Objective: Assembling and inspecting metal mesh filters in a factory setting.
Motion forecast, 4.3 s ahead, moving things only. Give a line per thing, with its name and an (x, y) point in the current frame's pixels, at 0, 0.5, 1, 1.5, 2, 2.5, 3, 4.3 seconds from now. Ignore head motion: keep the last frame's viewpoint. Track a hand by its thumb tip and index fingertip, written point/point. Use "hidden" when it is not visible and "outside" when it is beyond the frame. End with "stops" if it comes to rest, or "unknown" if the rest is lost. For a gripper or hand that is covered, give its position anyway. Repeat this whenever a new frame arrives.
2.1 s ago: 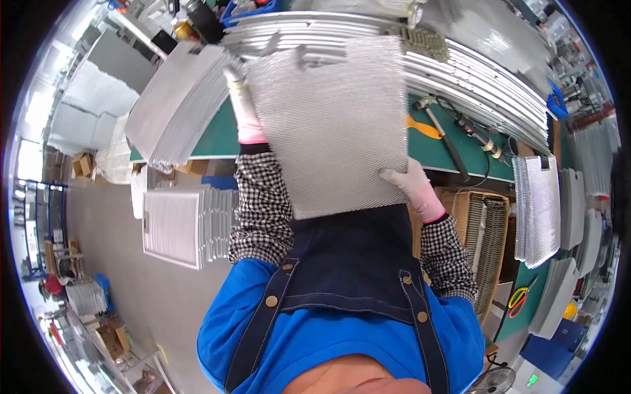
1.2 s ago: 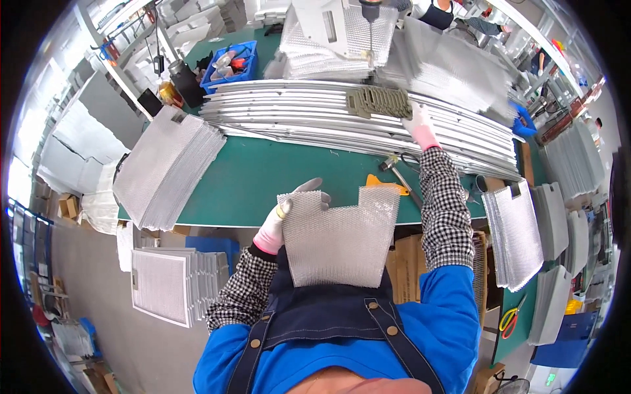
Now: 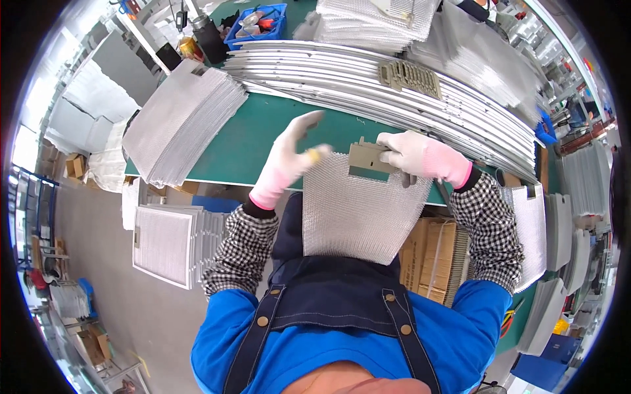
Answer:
left hand: (334, 150)/(321, 113) (351, 174)/(340, 161) (354, 170)/(348, 159) (349, 166)/(335, 160) (347, 171)/(349, 161) (347, 165)/(350, 157) (344, 158)/(348, 151) (337, 160)/(338, 147)

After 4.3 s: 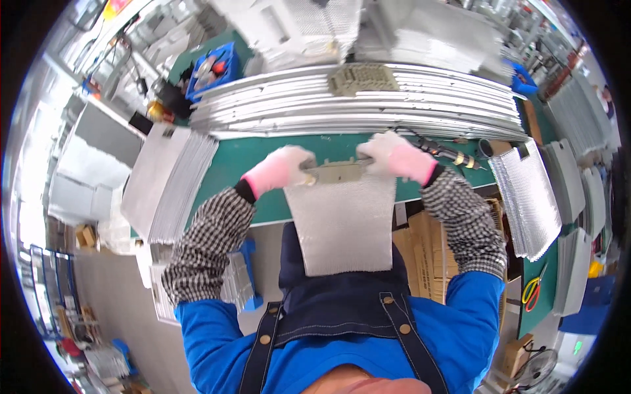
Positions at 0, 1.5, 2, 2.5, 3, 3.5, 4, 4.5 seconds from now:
olive plastic latch: (340, 172) (339, 162) (338, 163) (339, 162) (338, 162) (338, 163) (344, 161) (357, 181)
aluminum frame strip: hidden hidden hidden hidden hidden hidden (372, 81) (294, 164)
olive plastic latch: hidden hidden hidden hidden (343, 122) (396, 84) hidden hidden
left hand: (311, 182)/(310, 168) (290, 166)/(295, 162) (289, 166)/(294, 163) (291, 166)/(297, 164) (287, 168)/(292, 166) (289, 169)/(294, 167) (294, 166)/(298, 165) (303, 180)/(305, 176)
right hand: (368, 168)/(364, 157) (409, 95)/(422, 92) (415, 107)/(423, 103) (394, 111)/(392, 93) (344, 120)/(341, 109) (391, 94)/(400, 78) (434, 90)/(433, 85) (381, 162)/(382, 154)

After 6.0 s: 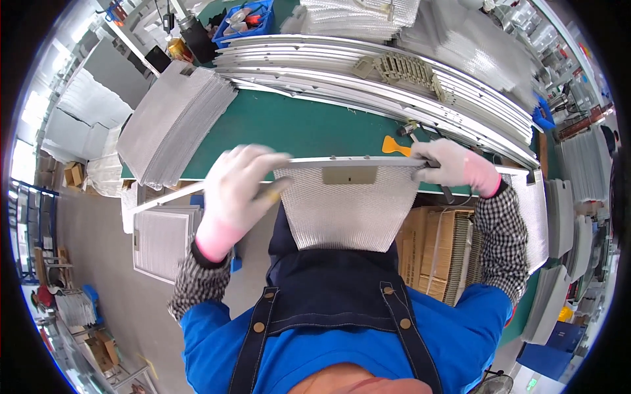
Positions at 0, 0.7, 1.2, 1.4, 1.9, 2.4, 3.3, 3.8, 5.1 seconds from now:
notched metal mesh sheet: (347, 205) (340, 197) (340, 190) (337, 192) (330, 192) (342, 189) (368, 145) (375, 145) (350, 204)
olive plastic latch: (349, 174) (330, 168) (326, 163) (319, 165) (310, 159) (338, 147) (403, 82) (417, 77) (287, 186)
aluminum frame strip: (330, 161) (319, 153) (317, 149) (312, 149) (303, 144) (325, 134) (366, 135) (373, 138) (350, 204)
left hand: (284, 177)/(285, 162) (298, 164)/(288, 158) (292, 163)/(281, 155) (285, 164)/(276, 156) (283, 157)/(272, 153) (279, 145)/(276, 141) (310, 153)/(308, 153) (306, 171)/(308, 176) (312, 268)/(307, 256)
right hand: (416, 178)/(419, 166) (395, 161)/(396, 156) (390, 149)/(392, 150) (384, 157)/(387, 154) (379, 187)/(378, 182) (391, 204)/(388, 195) (429, 171)/(424, 160) (438, 175)/(433, 163) (383, 175)/(381, 168)

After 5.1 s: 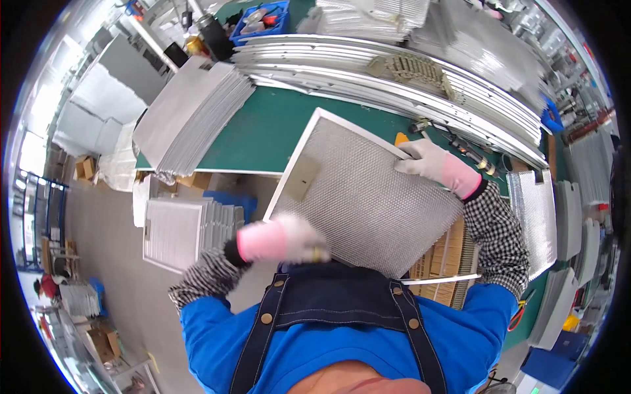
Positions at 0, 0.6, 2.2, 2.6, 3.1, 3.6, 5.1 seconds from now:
notched metal mesh sheet: (363, 197) (318, 209) (331, 213) (331, 213) (336, 210) (350, 204) (335, 211)
olive plastic latch: (302, 177) (250, 218) hidden hidden hidden hidden hidden
aluminum frame strip: (363, 197) (318, 209) (331, 213) (331, 213) (336, 210) (350, 204) (335, 211)
left hand: (323, 259)/(319, 248) (321, 164)/(317, 154) (350, 171)/(345, 161) (376, 174)/(380, 165) (374, 174)/(374, 165) (394, 169)/(388, 162) (396, 176)/(405, 162)
right hand: (395, 168)/(393, 163) (360, 165)/(361, 159) (407, 173)/(406, 167) (403, 179)/(404, 174) (412, 182)/(414, 191) (418, 176)/(418, 181) (409, 178)/(407, 180)

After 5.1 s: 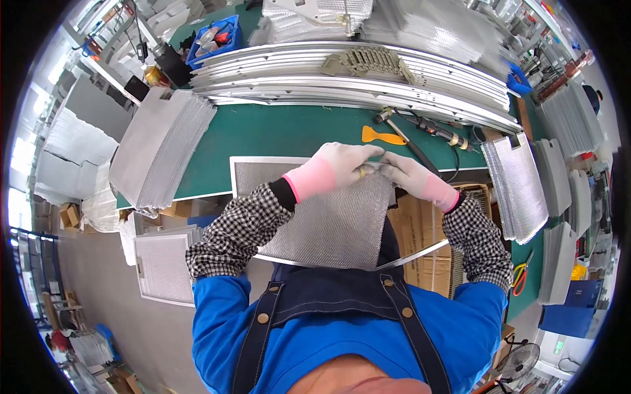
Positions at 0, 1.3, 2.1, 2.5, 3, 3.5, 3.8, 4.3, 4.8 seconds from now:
notched metal mesh sheet: (315, 215) (297, 159) (334, 186) (322, 188) (336, 188) (354, 192) (351, 191) (353, 199) (356, 200)
aluminum frame strip: (315, 215) (307, 158) (334, 180) (321, 183) (336, 188) (354, 192) (351, 191) (353, 199) (356, 200)
left hand: (369, 169)/(376, 154) (220, 119)/(224, 120) (271, 131)/(249, 104) (323, 123)/(316, 102) (321, 143)/(316, 132) (323, 153)/(316, 144) (316, 150)/(312, 133) (350, 160)/(316, 114) (325, 178)/(322, 147)
right hand: (383, 169)/(381, 171) (374, 185)/(379, 152) (364, 123)/(364, 115) (343, 122)/(345, 123) (379, 140)/(380, 133) (365, 152)/(370, 147) (344, 151)/(342, 140) (367, 160)/(356, 150) (378, 171)/(349, 163)

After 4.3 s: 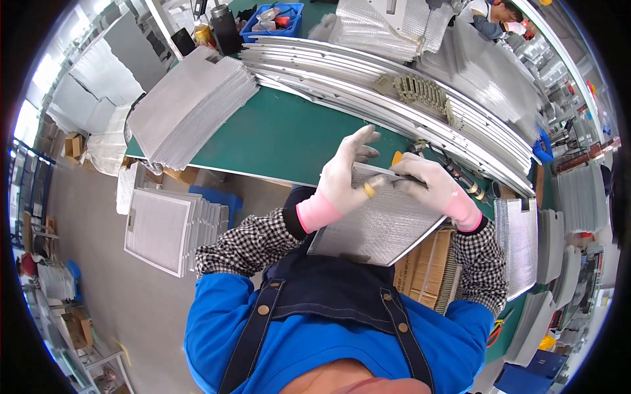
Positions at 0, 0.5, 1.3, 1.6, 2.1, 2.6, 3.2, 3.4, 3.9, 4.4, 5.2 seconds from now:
notched metal mesh sheet: (377, 219) (380, 221) (369, 209) (371, 213) (359, 177) (323, 108) (305, 110) (301, 109) (302, 108) (299, 114) (298, 112)
olive plastic latch: (355, 257) (356, 259) (354, 258) (357, 259) (319, 189) (269, 98) (249, 102) (245, 104) (243, 106) stops
aluminum frame strip: (377, 219) (380, 221) (369, 209) (371, 213) (359, 177) (323, 108) (305, 110) (301, 109) (302, 108) (299, 114) (298, 112)
black-handled mallet: hidden hidden hidden hidden hidden (433, 165) (415, 155) (457, 131) (436, 127) (420, 159) (440, 183)
left hand: (385, 182)/(368, 128) (359, 192)/(366, 162) (335, 160)/(344, 142) (337, 166)/(333, 158) (373, 130)/(370, 112) (400, 127)/(396, 86) (396, 122)/(379, 101) (398, 123)/(379, 104) (405, 121)/(389, 105) (400, 127)/(383, 107) (398, 129)/(385, 117)
right hand: (399, 187)/(393, 174) (407, 199)/(382, 184) (361, 163)/(358, 144) (361, 172)/(363, 156) (382, 152)/(392, 129) (415, 154)/(417, 157) (422, 137)/(412, 136) (442, 121)/(438, 106) (432, 112)/(432, 98) (429, 139)/(418, 142) (428, 163)/(427, 146)

